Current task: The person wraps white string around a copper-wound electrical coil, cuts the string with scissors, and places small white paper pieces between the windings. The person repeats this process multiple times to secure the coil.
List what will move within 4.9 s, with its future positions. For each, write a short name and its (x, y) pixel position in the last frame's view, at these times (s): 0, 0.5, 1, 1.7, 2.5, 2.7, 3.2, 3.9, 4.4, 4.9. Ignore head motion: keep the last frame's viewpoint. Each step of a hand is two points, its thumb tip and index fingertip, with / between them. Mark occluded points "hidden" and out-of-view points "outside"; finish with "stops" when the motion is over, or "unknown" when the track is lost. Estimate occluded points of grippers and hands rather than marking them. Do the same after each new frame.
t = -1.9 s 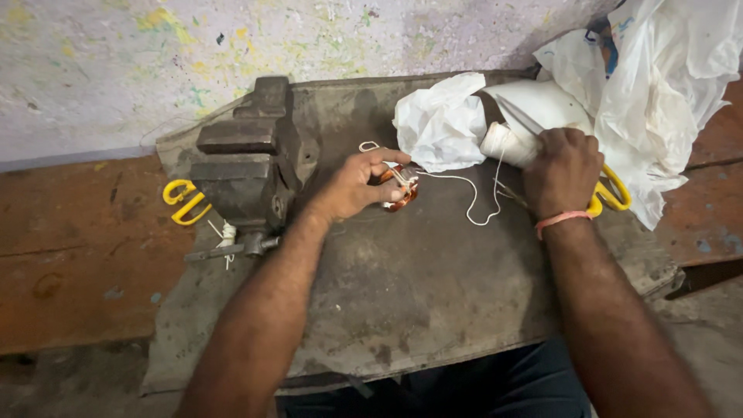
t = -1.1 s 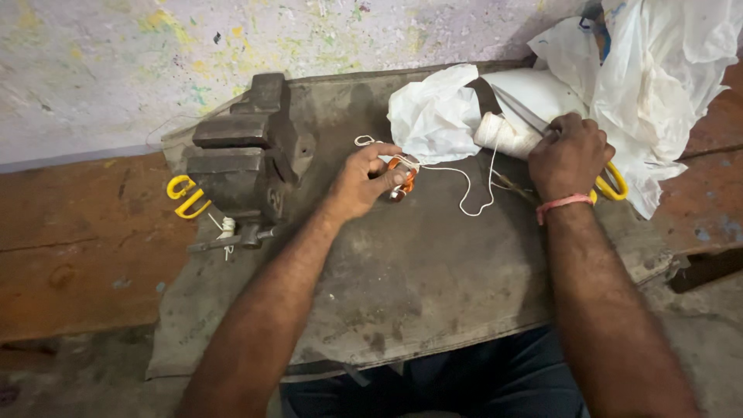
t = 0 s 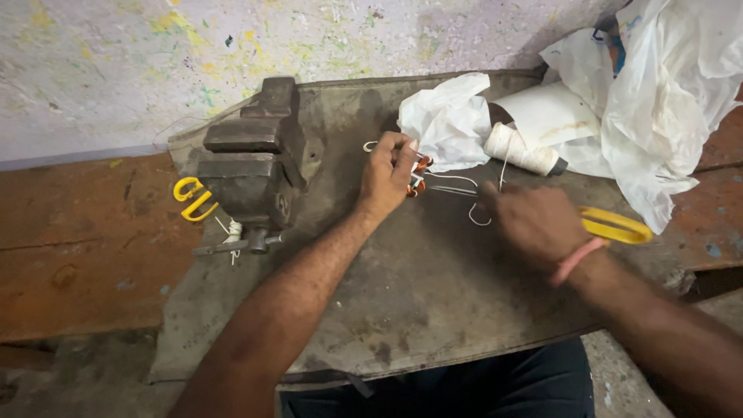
copper-wound ring coil: (414, 176) (414, 174) (417, 173) (418, 174) (416, 174) (415, 175) (415, 173) (409, 179) (427, 196) (430, 197)
large yellow-handled scissors: (546, 211) (504, 205) (502, 198) (498, 201) (512, 200) (516, 200) (525, 200) (596, 162) stops
left hand: (413, 146)/(411, 146) (414, 144)/(410, 147) (413, 143)/(411, 145) (416, 144)/(415, 148) (414, 147)/(411, 152) (414, 147)/(411, 152) (413, 153)/(414, 149) (409, 184)/(416, 136) (417, 211)/(447, 173) (411, 174)/(410, 165)
right hand: (496, 202)/(491, 193) (448, 186)/(454, 177) (446, 181)/(452, 182) (438, 182)/(449, 199) (441, 191)/(445, 185) (443, 194)/(447, 189) (463, 190)/(464, 178) (463, 177)/(463, 164) (467, 177)/(467, 167) (452, 188)/(459, 172)

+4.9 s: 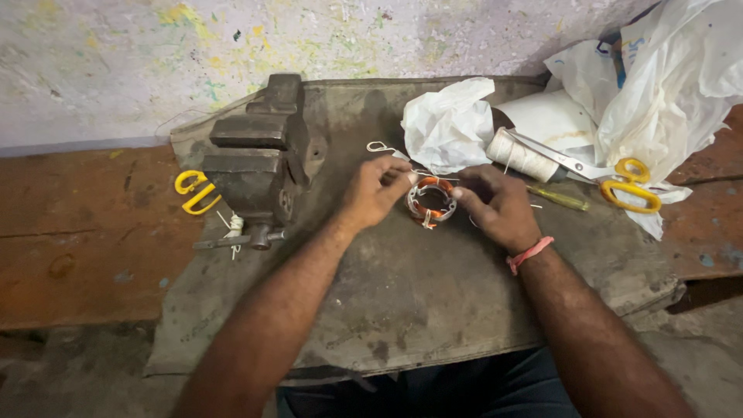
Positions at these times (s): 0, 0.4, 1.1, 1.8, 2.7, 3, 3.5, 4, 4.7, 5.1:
left hand: (414, 177)/(413, 168) (412, 178)/(410, 177) (427, 186)/(426, 154) (428, 193)/(418, 180) (452, 193)/(454, 181) (443, 160)/(445, 153) (382, 116)/(378, 112) (435, 206)/(427, 186) stops
right hand: (455, 193)/(461, 177) (452, 196)/(455, 184) (465, 184)/(463, 180) (469, 191)/(465, 181) (478, 188)/(465, 180) (474, 193)/(465, 183) (461, 198)/(461, 193) (471, 183)/(475, 174) (462, 188)/(465, 160) (452, 161)/(453, 158)

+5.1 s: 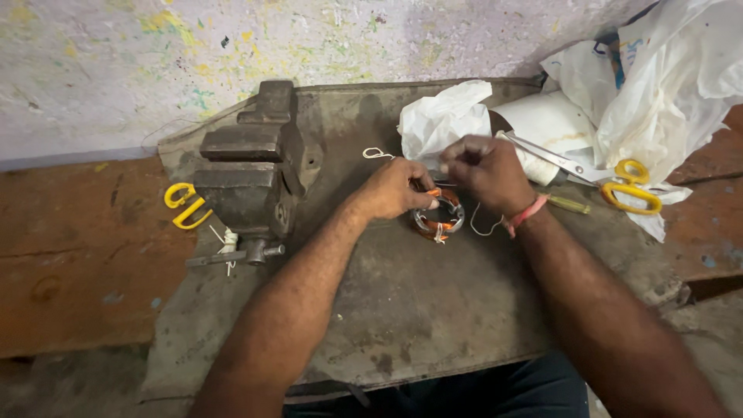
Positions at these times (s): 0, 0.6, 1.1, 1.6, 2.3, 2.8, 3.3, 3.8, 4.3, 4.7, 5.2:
copper-wound ring coil: (438, 214) (437, 206) (456, 191) (458, 199) (452, 198) (448, 193) (450, 192) (451, 193) (449, 194) (449, 203) (454, 204)
left hand: (432, 206)/(427, 193) (435, 196)/(433, 182) (446, 182)/(437, 170) (440, 186)/(446, 174) (436, 197)/(442, 178) (437, 191)/(438, 178) (431, 191)/(440, 176) (432, 189)/(439, 180) (437, 193)/(434, 180) (430, 198)/(431, 184) (431, 200)/(431, 190)
right hand: (450, 164)/(450, 160) (456, 218)/(458, 169) (451, 221)/(453, 167) (456, 223)/(450, 176) (461, 229)/(469, 184) (479, 218)/(474, 192) (477, 219)/(472, 194) (475, 221)/(466, 196) (469, 204)/(476, 189) (464, 210)/(466, 191) (456, 213)/(450, 193)

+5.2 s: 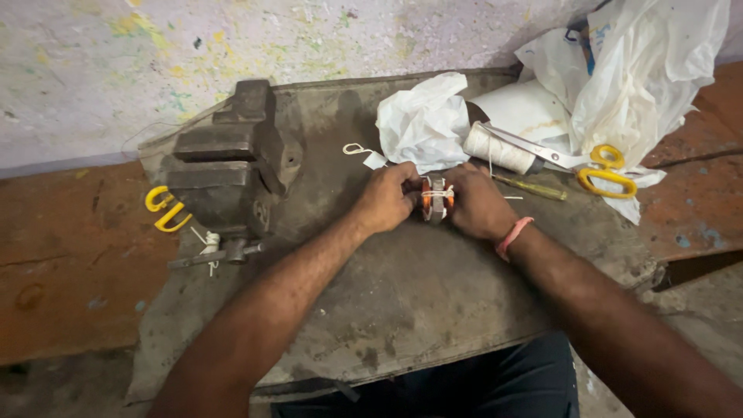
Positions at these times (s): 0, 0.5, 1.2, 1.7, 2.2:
copper-wound ring coil: (437, 199) (444, 210) (441, 203) (445, 211) (442, 205)
left hand: (413, 195)/(413, 185) (424, 198)/(425, 188) stops
right hand: (438, 207)/(431, 187) (449, 213)/(441, 194) (457, 194)/(434, 182) (460, 206)/(442, 184) (458, 202)/(457, 188)

